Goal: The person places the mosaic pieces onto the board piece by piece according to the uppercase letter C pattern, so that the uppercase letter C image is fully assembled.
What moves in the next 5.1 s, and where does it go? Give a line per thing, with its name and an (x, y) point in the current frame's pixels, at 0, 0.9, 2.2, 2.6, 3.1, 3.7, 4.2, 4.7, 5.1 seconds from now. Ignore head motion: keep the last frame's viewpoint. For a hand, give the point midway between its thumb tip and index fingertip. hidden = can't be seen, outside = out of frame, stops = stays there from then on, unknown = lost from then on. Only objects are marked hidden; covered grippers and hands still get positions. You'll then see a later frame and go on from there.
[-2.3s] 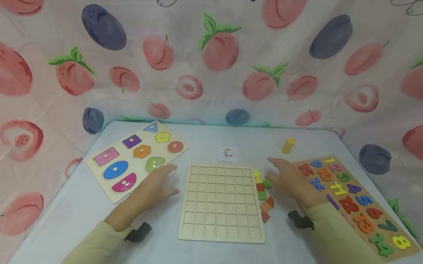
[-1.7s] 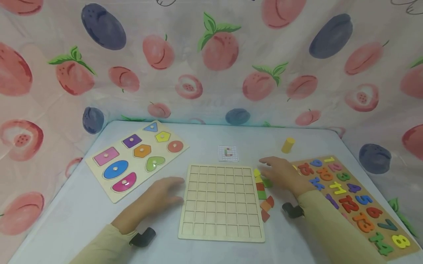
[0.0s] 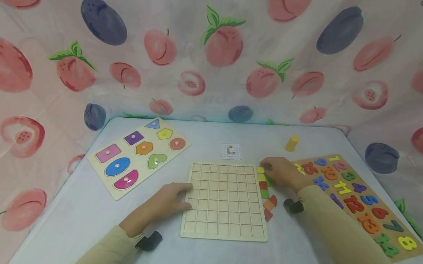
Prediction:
yellow quarter-circle mosaic piece: (261, 170) (262, 166) (224, 173) (217, 174) stops
right hand: (263, 167) (264, 164) (227, 171) (220, 172) (219, 172) (216, 173) (217, 174) (236, 166) (256, 167)

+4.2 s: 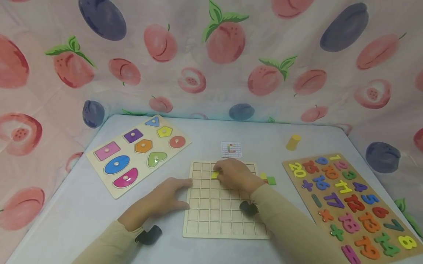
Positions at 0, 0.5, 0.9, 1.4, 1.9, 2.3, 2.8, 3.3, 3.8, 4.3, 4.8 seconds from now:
red square mosaic piece: (264, 184) (264, 184) (264, 184) (264, 184) (264, 183) (264, 183) (263, 183) (263, 181) (263, 181) (261, 179) (246, 176)
right hand: (217, 173) (237, 165) (257, 166) (268, 178) (268, 182) (266, 182) (265, 182) (265, 182) (264, 181) (261, 178) (246, 175)

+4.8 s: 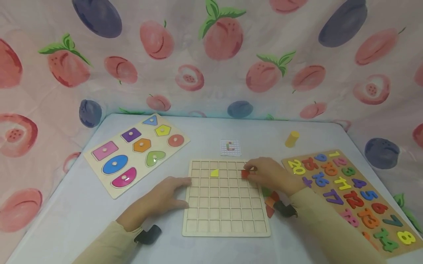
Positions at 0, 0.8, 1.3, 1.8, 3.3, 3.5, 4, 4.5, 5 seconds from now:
red square mosaic piece: (245, 174) (226, 172) (224, 173) stops
right hand: (245, 173) (227, 172) (225, 172) (225, 171) (242, 163) (251, 162) (263, 166) stops

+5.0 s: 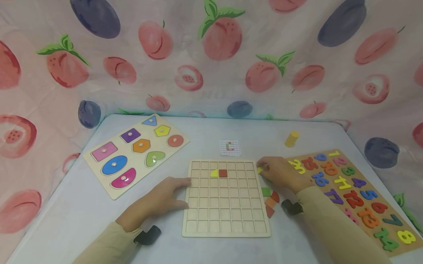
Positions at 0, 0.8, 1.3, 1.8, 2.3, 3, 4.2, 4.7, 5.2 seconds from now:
yellow quarter-circle mosaic piece: (260, 170) (261, 169) (259, 169) (259, 169) (256, 169) (243, 170) (232, 172) stops
right hand: (260, 167) (262, 166) (259, 166) (259, 166) (256, 166) (242, 169) (232, 171) stops

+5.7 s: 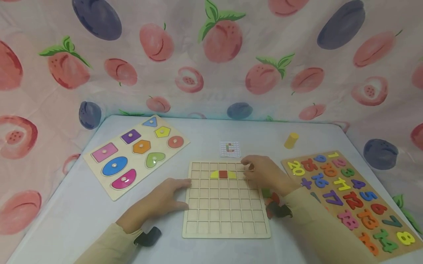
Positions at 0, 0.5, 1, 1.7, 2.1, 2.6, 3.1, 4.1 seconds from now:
green square mosaic piece: hidden hidden (270, 180) (271, 179) (271, 179) (270, 179) (266, 178) (248, 176)
right hand: (244, 167) (259, 167) (268, 172) (273, 177) (273, 177) (272, 177) (268, 176) (250, 174)

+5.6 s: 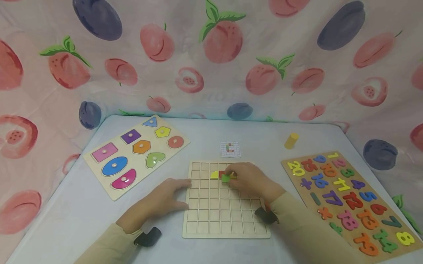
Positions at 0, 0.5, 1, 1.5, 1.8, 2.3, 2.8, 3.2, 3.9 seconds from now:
green square mosaic piece: (226, 178) (220, 181) (217, 181) (215, 182) stops
right hand: (227, 178) (220, 181) stops

